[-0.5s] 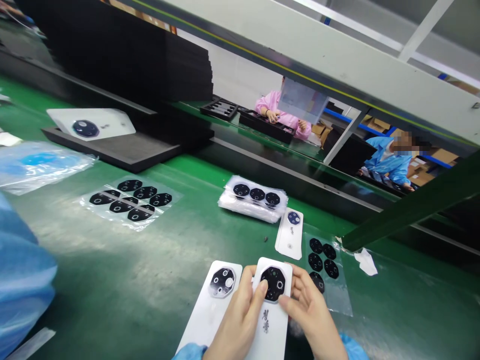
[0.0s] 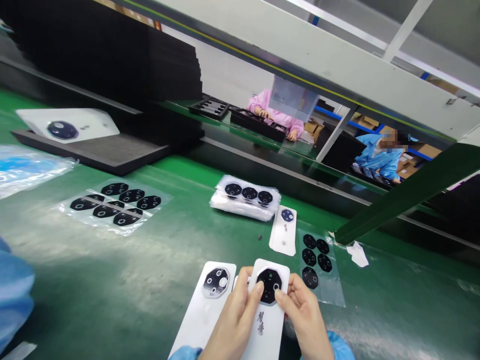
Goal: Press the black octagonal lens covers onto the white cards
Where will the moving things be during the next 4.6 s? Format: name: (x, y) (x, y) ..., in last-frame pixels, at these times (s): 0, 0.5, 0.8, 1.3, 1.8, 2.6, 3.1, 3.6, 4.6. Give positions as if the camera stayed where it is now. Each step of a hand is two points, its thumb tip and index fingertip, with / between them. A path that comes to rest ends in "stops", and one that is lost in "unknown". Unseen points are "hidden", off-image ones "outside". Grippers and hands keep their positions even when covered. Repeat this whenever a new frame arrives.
white card with camera ring: (264, 320) (271, 321) (269, 322) (270, 322) (278, 331) outside outside outside outside
black octagonal lens cover: (269, 286) (274, 288) (274, 288) (274, 285) (280, 292) (290, 330) (293, 332) (291, 332) (310, 312)
left hand: (264, 282)/(266, 284) (277, 293)/(270, 281) (270, 292)/(270, 275) (265, 283)/(267, 281) (270, 287)/(269, 290) (282, 288)/(272, 298) (279, 276)/(267, 293) (279, 275)/(270, 290) (295, 304)/(289, 284)
right hand: (277, 289)/(276, 290) (287, 278)/(290, 295) (286, 278)/(288, 293) (272, 293)/(276, 284) (284, 283)/(284, 295) (285, 288)/(288, 303) (292, 299)/(282, 305) (292, 290)/(286, 306) (301, 282)/(297, 291)

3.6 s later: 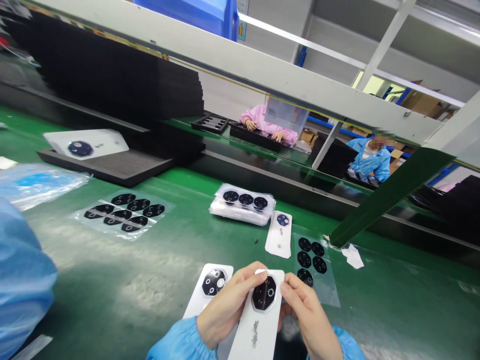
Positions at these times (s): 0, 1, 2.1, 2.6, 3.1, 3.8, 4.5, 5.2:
white card with camera ring: (257, 325) (281, 315) (283, 287) (315, 206) (306, 211) stops
black octagonal lens cover: (264, 292) (284, 282) (275, 256) (314, 198) (304, 204) stops
white card with camera ring: (242, 319) (242, 319) (242, 319) (242, 319) (242, 319) (241, 330) (239, 302) (232, 294)
left hand: (270, 270)/(262, 285) (284, 295)/(280, 280) (262, 253)/(264, 251) (236, 279)/(241, 270) unknown
right hand: (280, 281)/(276, 298) (290, 276)/(288, 287) (291, 308)/(291, 312) (321, 209)/(320, 209) (315, 223)/(314, 219) (308, 291)/(309, 273) (313, 291)/(307, 275) (309, 287)/(307, 272)

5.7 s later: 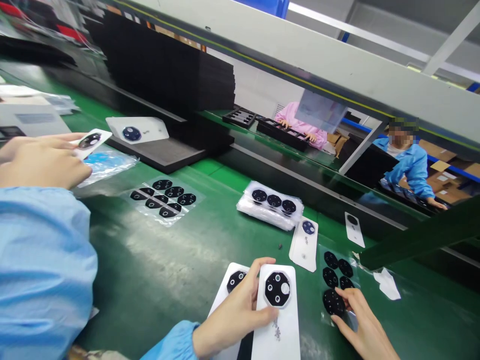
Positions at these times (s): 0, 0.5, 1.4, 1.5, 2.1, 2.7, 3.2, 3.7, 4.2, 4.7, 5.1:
black octagonal lens cover: (333, 303) (332, 302) (328, 297) (327, 297) (331, 306) (328, 298) (326, 299) stops
left hand: (277, 315)/(275, 265) (276, 320)/(274, 263) (275, 322)/(275, 262) (275, 322)/(275, 262) (276, 323)/(275, 259) (275, 321)/(276, 256) (276, 319)/(275, 258) (276, 318)/(275, 258) (275, 317)/(275, 256) (277, 318)/(276, 255) (280, 315)/(273, 258)
right hand: (337, 312)/(335, 292) (337, 315)/(329, 292) (335, 307)/(326, 286) (335, 307)/(326, 286) (338, 316)/(331, 296) (332, 309)/(327, 282) (328, 308)/(324, 282) stops

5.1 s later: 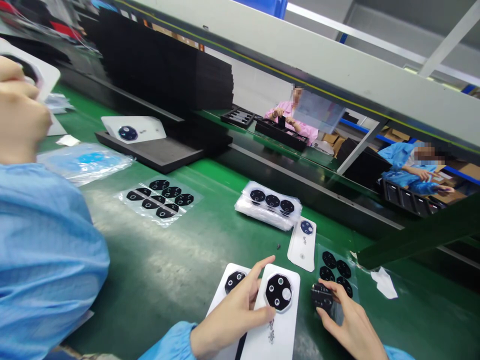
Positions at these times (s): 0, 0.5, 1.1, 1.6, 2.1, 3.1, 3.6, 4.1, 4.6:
white card with camera ring: (274, 323) (280, 323) (283, 329) (283, 329) (283, 328) (283, 329) (282, 328) (280, 330) (281, 334)
black octagonal lens cover: (322, 297) (321, 289) (289, 297) stops
left hand: (279, 315)/(272, 258) (276, 304)/(278, 266) (280, 307)/(285, 274) (283, 308)/(288, 274) (284, 307)/(288, 275) (282, 305)/(287, 273) (276, 290)/(278, 269) (279, 288)/(278, 267) (281, 290)/(281, 268)
right hand: (325, 306)/(322, 284) (323, 302)/(321, 276) (298, 312)/(292, 285) (297, 310)/(290, 284) (298, 311)/(290, 285) (297, 308)/(290, 288) (298, 307)/(289, 286) (294, 308)/(286, 287) (295, 312)/(287, 290)

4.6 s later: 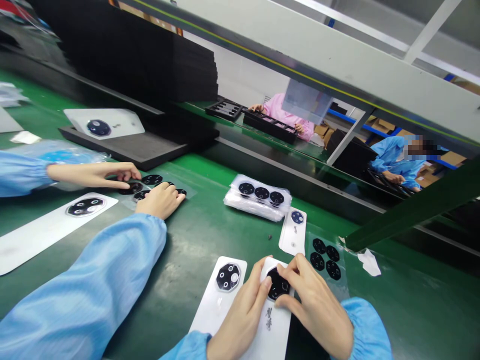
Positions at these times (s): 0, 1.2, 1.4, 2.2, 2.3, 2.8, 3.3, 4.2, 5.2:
left hand: (270, 277)/(271, 257) (267, 276)/(270, 258) (269, 276)/(272, 259) (276, 286)/(272, 258) (274, 286)/(270, 259) (277, 281)/(279, 280) (277, 271)/(270, 281) (275, 269)/(270, 276) (278, 269)/(280, 251)
right hand: (285, 296)/(276, 277) (284, 292)/(282, 283) (287, 288)/(284, 294) (284, 289)/(283, 295) (287, 286)/(287, 299) (292, 278)/(291, 295) (286, 274)/(288, 289) (279, 293)/(274, 288) (270, 301)/(270, 297)

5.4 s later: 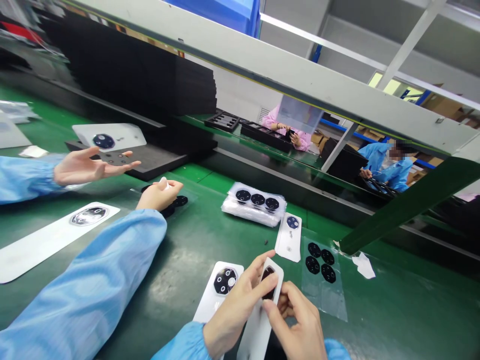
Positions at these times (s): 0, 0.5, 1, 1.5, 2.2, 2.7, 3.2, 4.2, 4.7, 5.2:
white card with camera ring: (260, 314) (259, 311) (254, 313) (256, 303) (258, 307) (260, 308) (261, 305) (271, 310) (275, 301) (276, 298)
black octagonal lens cover: (269, 284) (271, 285) (272, 287) (277, 277) (278, 279) (278, 279) (278, 282) (286, 283) (276, 271) (276, 265)
left hand: (277, 274)/(276, 253) (274, 274)/(275, 249) (274, 273)/(282, 271) (273, 265)/(277, 263) (272, 269)/(271, 275) (276, 286)/(276, 273) (272, 288)/(278, 269) (282, 279)/(275, 285) (278, 258)/(271, 269) (272, 251)/(264, 268)
right hand: (266, 299)/(267, 303) (284, 281)/(278, 286) (280, 285)/(285, 295) (286, 272)/(286, 283) (286, 266)/(286, 282) (287, 268)/(287, 282) (285, 277)/(291, 285) (287, 260)/(294, 279) (281, 278)/(271, 279) (282, 273)/(272, 277)

